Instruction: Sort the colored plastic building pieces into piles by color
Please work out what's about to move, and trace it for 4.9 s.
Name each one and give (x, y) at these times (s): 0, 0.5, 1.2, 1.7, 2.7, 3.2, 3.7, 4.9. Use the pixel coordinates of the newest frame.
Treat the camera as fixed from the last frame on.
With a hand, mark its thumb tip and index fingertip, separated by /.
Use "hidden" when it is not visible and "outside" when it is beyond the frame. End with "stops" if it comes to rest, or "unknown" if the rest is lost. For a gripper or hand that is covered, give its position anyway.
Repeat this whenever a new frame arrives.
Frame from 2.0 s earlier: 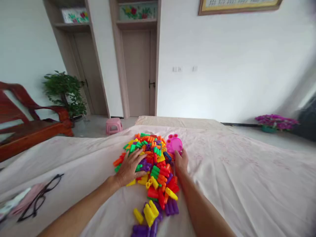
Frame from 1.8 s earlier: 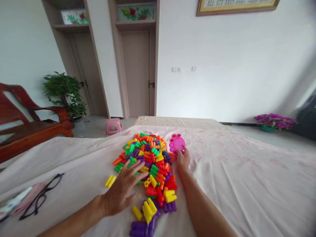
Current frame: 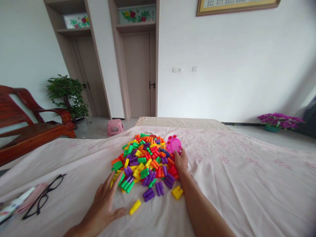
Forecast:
pink round toy plate: (174, 145) (174, 145) (174, 145) (174, 144) (175, 144) (162, 146) (164, 143) (148, 152)
yellow double-tube piece: (177, 192) (177, 192) (177, 192) (175, 179) (161, 187) stops
left hand: (126, 205)/(121, 174) (149, 178)/(143, 154) (168, 198)/(176, 188) (172, 180)/(171, 177) (121, 151)/(121, 148) unknown
right hand: (176, 151)/(176, 148) (176, 151)/(176, 148) (175, 151)/(175, 149) (176, 151)/(176, 148) (178, 153)/(181, 148) (166, 154)/(166, 147) (169, 150)/(168, 143) (162, 155)/(154, 149)

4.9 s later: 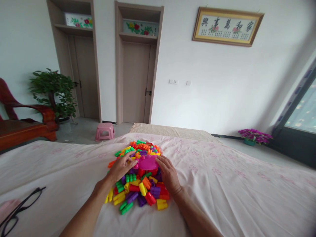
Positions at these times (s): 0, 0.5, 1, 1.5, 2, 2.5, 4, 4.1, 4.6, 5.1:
pink round toy plate: (147, 163) (123, 149) (105, 157) (108, 156) stops
orange triple-tube piece: hidden hidden (167, 168) (173, 164) (172, 166) (181, 163) (184, 155) stops
small orange tube piece: hidden hidden hidden (172, 178) (172, 178) (172, 178) (170, 178) (171, 178) (182, 161) (180, 160)
left hand: (136, 160)/(136, 153) (112, 150)/(109, 146) (97, 160)/(94, 158) (101, 165)/(99, 161) (100, 164)/(100, 162) (102, 164)/(101, 163) stops
right hand: (161, 166)/(154, 159) (174, 166)/(170, 158) (169, 172)/(164, 167) (176, 164)/(173, 159) (178, 170)/(169, 163) (181, 166)/(181, 160) (174, 182)/(169, 175) (174, 181)/(170, 176) (191, 165)/(187, 158) (184, 165)/(183, 160)

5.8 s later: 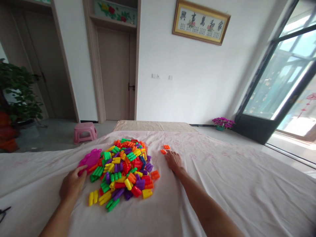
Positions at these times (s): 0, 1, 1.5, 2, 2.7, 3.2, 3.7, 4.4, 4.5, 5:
small orange tube piece: (163, 151) (169, 148) (168, 147) hidden hidden hidden hidden hidden hidden hidden
orange building piece: (155, 175) (155, 175) (155, 175) (170, 150) (169, 150) (172, 150) (175, 149) stops
blue square frame tile: (143, 162) (143, 162) (143, 162) (143, 162) (143, 162) (143, 162) (143, 162) (150, 158) (150, 158) (139, 195)
right hand: (166, 155)/(166, 151) (169, 149)/(167, 146) (157, 173)/(154, 170) (169, 152)/(169, 151) (170, 153)/(170, 150) (172, 152)/(170, 145) (156, 155)/(154, 153) (155, 156)/(151, 153) (156, 156)/(151, 154) (145, 166)/(144, 164)

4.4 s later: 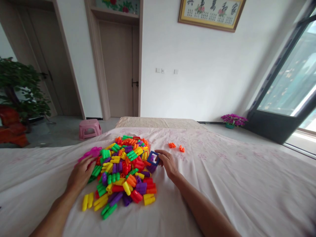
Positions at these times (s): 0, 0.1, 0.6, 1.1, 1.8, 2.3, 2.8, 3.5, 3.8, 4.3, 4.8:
orange building piece: (182, 149) (182, 149) (182, 149) (182, 149) (181, 150) (179, 149) (178, 151) (169, 150) (167, 145) stops
blue square frame tile: (154, 158) (154, 158) (140, 200) (141, 228) stops
purple tube piece: hidden hidden hidden (154, 159) (171, 160) (171, 160) (171, 160) (171, 160) (171, 161) (178, 155) (179, 156)
right hand: (159, 156)/(154, 153) (159, 156)/(154, 153) (147, 167)/(146, 165) (158, 160)/(155, 158) (181, 152)/(180, 148) (185, 151)/(183, 146) (178, 153)/(178, 150) (174, 155)/(170, 154) (170, 154)/(168, 151) (178, 158)/(176, 154) (158, 164)/(158, 161)

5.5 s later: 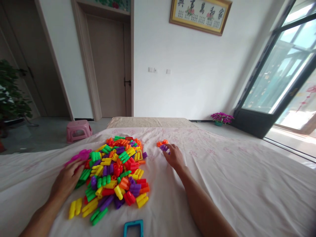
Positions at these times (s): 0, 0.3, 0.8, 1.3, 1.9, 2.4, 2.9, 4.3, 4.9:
purple tube piece: (164, 148) (172, 150) stops
red tube piece: hidden (141, 181) (141, 181) (143, 179) (169, 145) (177, 140) (175, 137) stops
red tube piece: hidden hidden hidden hidden (142, 181) (142, 181) (142, 181) (149, 169) (174, 140)
right hand: (165, 152)/(164, 146) (173, 152)/(174, 149) (153, 160)/(152, 160) (146, 190)/(144, 178) (169, 147)/(171, 145) (181, 148)/(182, 144) (182, 152)/(180, 147) (150, 170)/(148, 161) (179, 145)/(178, 140)

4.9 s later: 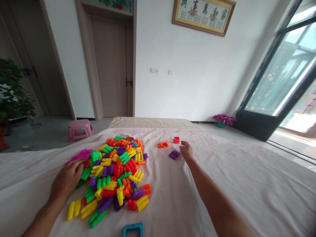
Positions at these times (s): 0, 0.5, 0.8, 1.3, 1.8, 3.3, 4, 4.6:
red tube piece: hidden hidden (137, 167) (139, 162) (180, 146) (178, 148) stops
red tube piece: hidden hidden hidden (133, 169) (133, 169) (160, 145) (179, 146) (181, 142)
right hand: (180, 146)/(180, 142) (147, 162)/(144, 160) (136, 172)/(137, 172) (144, 163)/(143, 162) (182, 146)/(181, 149) (163, 146)/(162, 149) (181, 150)/(179, 148) (163, 155)/(161, 154)

